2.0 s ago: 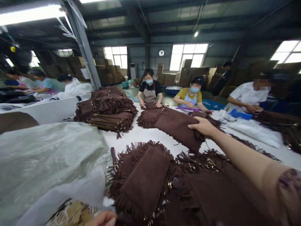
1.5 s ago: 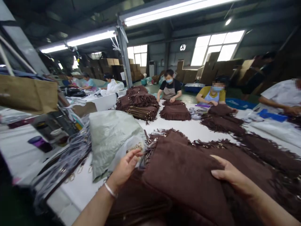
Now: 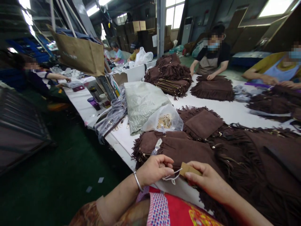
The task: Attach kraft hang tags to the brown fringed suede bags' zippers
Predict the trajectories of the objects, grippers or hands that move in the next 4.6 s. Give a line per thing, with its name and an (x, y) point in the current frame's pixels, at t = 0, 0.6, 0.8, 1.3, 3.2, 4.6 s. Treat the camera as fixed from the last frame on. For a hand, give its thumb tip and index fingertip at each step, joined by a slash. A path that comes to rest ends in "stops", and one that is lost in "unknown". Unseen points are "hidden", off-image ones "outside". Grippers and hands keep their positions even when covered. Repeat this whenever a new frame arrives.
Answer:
kraft hang tag with string: (190, 171) (203, 174) hidden hidden hidden hidden
left hand: (176, 173)/(175, 164) (170, 171)/(169, 175) (180, 188)/(181, 194) (170, 160)/(165, 166) (172, 153)/(170, 165) (159, 146)/(159, 146)
right hand: (184, 175)/(183, 177) (198, 176)/(194, 175) (189, 191)/(183, 170) (170, 164)/(165, 163) (171, 139)/(170, 142) (166, 147)/(166, 151)

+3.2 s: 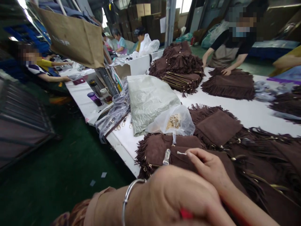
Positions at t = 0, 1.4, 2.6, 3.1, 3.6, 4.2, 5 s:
left hand: outside (170, 157)/(170, 157) (168, 155)/(170, 157) (170, 142)/(171, 148) (168, 144)/(169, 147) (164, 141)/(165, 142) (167, 139)/(168, 142)
right hand: (189, 154)/(186, 156) (180, 160)/(179, 164) (174, 156)/(172, 161) (178, 165)/(176, 159) (193, 151)/(186, 142) (171, 149)/(172, 157) (170, 150)/(171, 157)

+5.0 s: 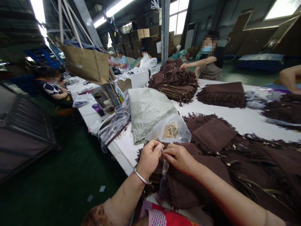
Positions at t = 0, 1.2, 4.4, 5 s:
brown fringed suede bag: (198, 182) (198, 182) (219, 182) outside
left hand: (162, 145)/(163, 148) (171, 157)/(170, 166) unknown
right hand: (165, 155)/(166, 161) (169, 157)/(171, 159) outside/(246, 206) outside

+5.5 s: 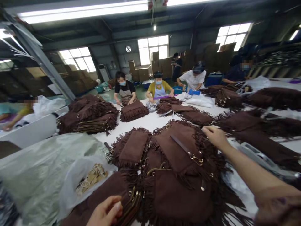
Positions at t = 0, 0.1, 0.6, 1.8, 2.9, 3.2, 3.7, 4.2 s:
brown fringed suede bag: (179, 148) (179, 148) (167, 150) (141, 180) (142, 178) stops

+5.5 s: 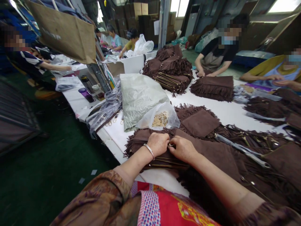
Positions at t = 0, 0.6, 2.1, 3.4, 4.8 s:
kraft hang tag with string: hidden hidden (173, 164) (166, 162) (166, 155)
left hand: (169, 141)/(168, 141) (171, 146)/(172, 148) (167, 148)/(164, 147) (166, 160)/(165, 164) (166, 158)/(168, 161)
right hand: (171, 146)/(172, 146) (173, 142)/(173, 146) (174, 158)/(169, 157) (165, 157)/(164, 161) (173, 160)/(171, 147)

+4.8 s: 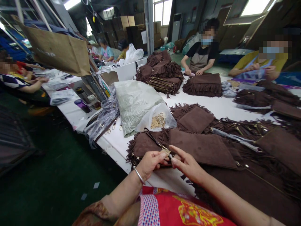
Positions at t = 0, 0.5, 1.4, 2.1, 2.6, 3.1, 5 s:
brown fringed suede bag: (201, 148) (195, 146) (200, 138) (243, 98) stops
kraft hang tag with string: (166, 153) (149, 139) (222, 115) hidden hidden hidden hidden
brown fringed suede bag: (282, 148) (282, 148) (282, 148) (295, 147) outside (229, 150) (184, 145)
left hand: (166, 155)/(169, 158) (141, 139)/(143, 138) (209, 128)/(201, 128) unknown
right hand: (173, 156)/(170, 145) (209, 155)/(197, 144) (240, 126)/(230, 119) unknown

